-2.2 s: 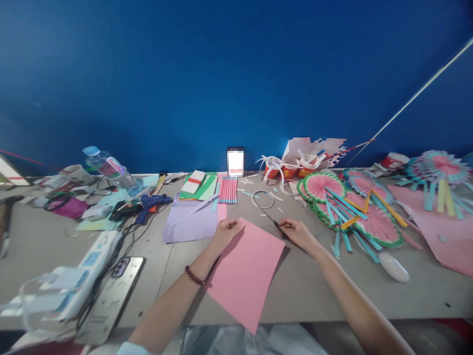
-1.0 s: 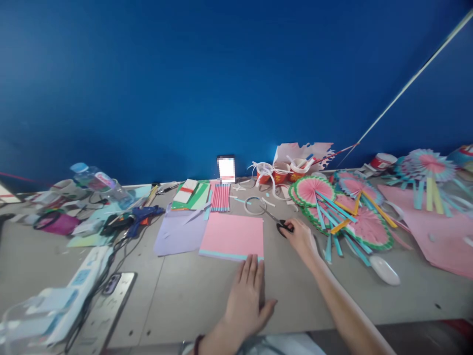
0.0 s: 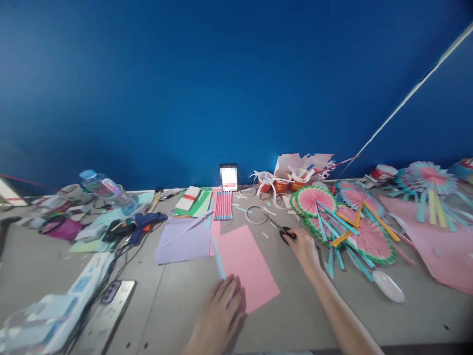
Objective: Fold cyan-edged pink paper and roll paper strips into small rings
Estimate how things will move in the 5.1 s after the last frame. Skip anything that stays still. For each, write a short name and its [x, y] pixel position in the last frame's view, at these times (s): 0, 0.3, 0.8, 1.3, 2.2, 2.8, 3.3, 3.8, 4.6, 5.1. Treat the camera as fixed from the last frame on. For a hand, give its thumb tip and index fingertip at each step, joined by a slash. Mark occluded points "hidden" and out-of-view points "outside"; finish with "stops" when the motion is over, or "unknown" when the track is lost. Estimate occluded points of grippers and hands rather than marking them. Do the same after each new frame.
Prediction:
black-handled scissors: [282, 231] [283, 236] [275, 240] [269, 236] stops
thin white tape roll: [256, 215] [256, 215] [256, 215] [254, 214] [244, 202] [254, 197] [248, 201] [251, 200] [241, 201] [242, 201]
lavender paper strip: [189, 229] [189, 229] [199, 222] [206, 216] [222, 195] [233, 196] [227, 201] [211, 198] [227, 190] [232, 193]
left hand: [237, 309]/[245, 291] [215, 263]/[217, 267] [207, 216]/[206, 215] [204, 217]/[206, 217] [224, 193]/[224, 195] [234, 196]/[236, 196] [232, 197]/[231, 197] [212, 196]/[207, 201] [228, 193]/[228, 194] [233, 196]/[234, 198]
right hand: [286, 234]/[287, 237] [287, 237]/[288, 238] [287, 242]/[283, 240] [262, 223]/[258, 225] [251, 204]/[250, 203] [258, 197]/[258, 197] [254, 201]/[252, 200] [256, 199]/[255, 198] [243, 203]/[246, 201] [242, 203]/[245, 201]

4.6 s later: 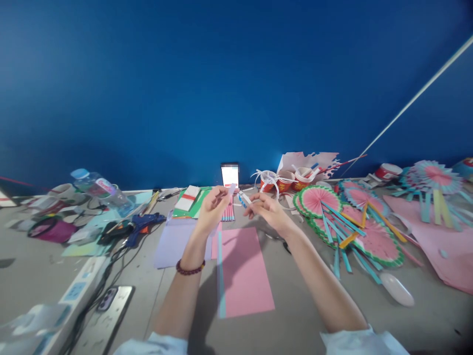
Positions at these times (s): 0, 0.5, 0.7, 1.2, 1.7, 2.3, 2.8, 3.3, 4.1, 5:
thin white tape roll: [245, 202] [247, 202] [248, 202] [251, 205] [255, 215] stops
lavender paper strip: [231, 191] [237, 194] [237, 193] [240, 196] [225, 188] [243, 200] [246, 202] stops
left hand: [233, 194]/[231, 195] [238, 198]/[238, 199] [237, 196]/[237, 199] [242, 198]/[242, 202] [229, 192]/[226, 192] [242, 198]/[240, 200] [247, 204]/[247, 202] [248, 204]/[251, 204] stops
right hand: [248, 204]/[250, 202] [247, 205]/[249, 202] [248, 205]/[250, 201] [250, 204]/[251, 200] [254, 199]/[257, 201] [249, 206]/[252, 209] [250, 204]/[255, 210] stops

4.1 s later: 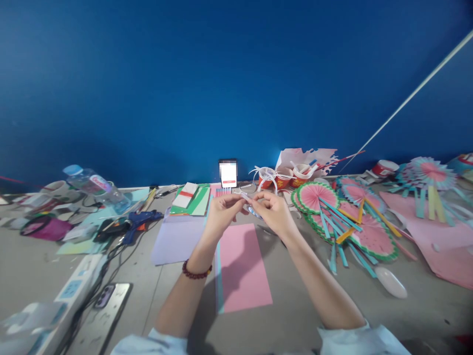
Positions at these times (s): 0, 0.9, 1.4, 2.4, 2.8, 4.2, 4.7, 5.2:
left hand: [247, 201]/[249, 201] [247, 202]/[249, 202] [246, 198]/[248, 202] [242, 195]/[243, 203] stops
right hand: [249, 200]/[254, 206] [248, 200]/[254, 207] [248, 201]/[254, 206] [247, 203]/[251, 206] [249, 203]/[252, 206] [248, 202]/[250, 202] [248, 202]/[249, 199] [248, 201]/[248, 198]

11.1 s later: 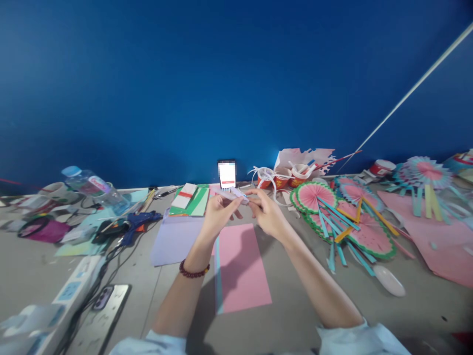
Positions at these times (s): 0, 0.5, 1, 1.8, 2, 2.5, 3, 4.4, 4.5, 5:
lavender paper strip: [236, 194] [233, 191] [233, 192] [230, 191] [232, 190] [234, 190] [235, 191] [231, 192] [231, 191] [223, 189]
left hand: [246, 197]/[244, 205] [249, 200]/[245, 201] [243, 196]/[240, 202] [236, 190]/[241, 200] [249, 200]/[245, 202] [243, 196]/[238, 199] stops

